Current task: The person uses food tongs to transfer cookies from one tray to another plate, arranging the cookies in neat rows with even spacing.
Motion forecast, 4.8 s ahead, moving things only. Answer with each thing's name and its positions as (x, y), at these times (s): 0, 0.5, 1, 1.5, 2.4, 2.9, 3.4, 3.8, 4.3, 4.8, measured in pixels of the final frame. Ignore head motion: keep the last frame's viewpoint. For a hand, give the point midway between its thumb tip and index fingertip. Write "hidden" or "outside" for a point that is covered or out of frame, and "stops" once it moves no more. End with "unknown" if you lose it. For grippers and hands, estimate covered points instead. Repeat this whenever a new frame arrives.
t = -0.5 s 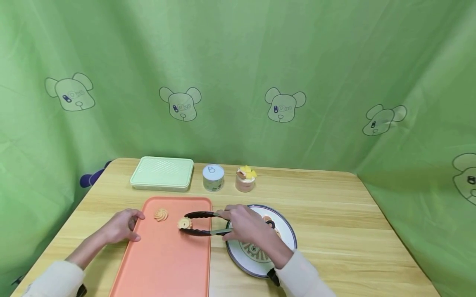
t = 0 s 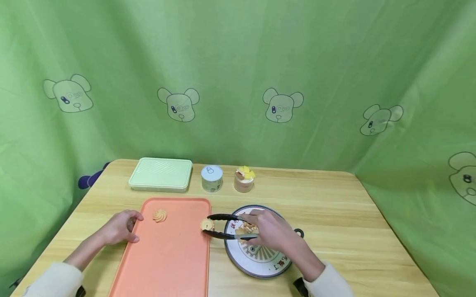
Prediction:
black-tipped metal tongs: (245, 228) (271, 238) (293, 253) (296, 256) (244, 225) (215, 214) (193, 214) (190, 215) (192, 214) (201, 214)
pale round cookie: (207, 224) (231, 233) (248, 246) (250, 250) stops
right hand: (256, 229) (283, 238) (301, 253) (303, 255) (253, 224) (223, 213) (203, 215) (199, 216) (201, 217) (211, 217)

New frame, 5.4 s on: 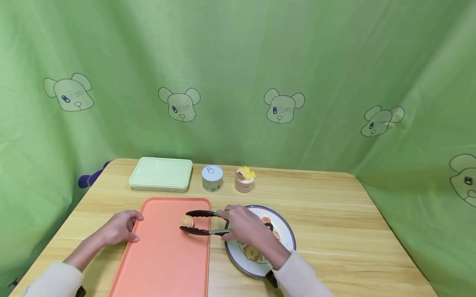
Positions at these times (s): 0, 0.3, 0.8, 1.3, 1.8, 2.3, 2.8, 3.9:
black-tipped metal tongs: (222, 224) (236, 228) (265, 236) (295, 246) (309, 259) (309, 260) (305, 238) (315, 220)
golden swirl cookie: (187, 221) (198, 226) (225, 232) (252, 237) (265, 249) stops
right hand: (231, 224) (245, 229) (274, 236) (303, 246) (317, 259) (317, 259) (312, 237) (324, 215)

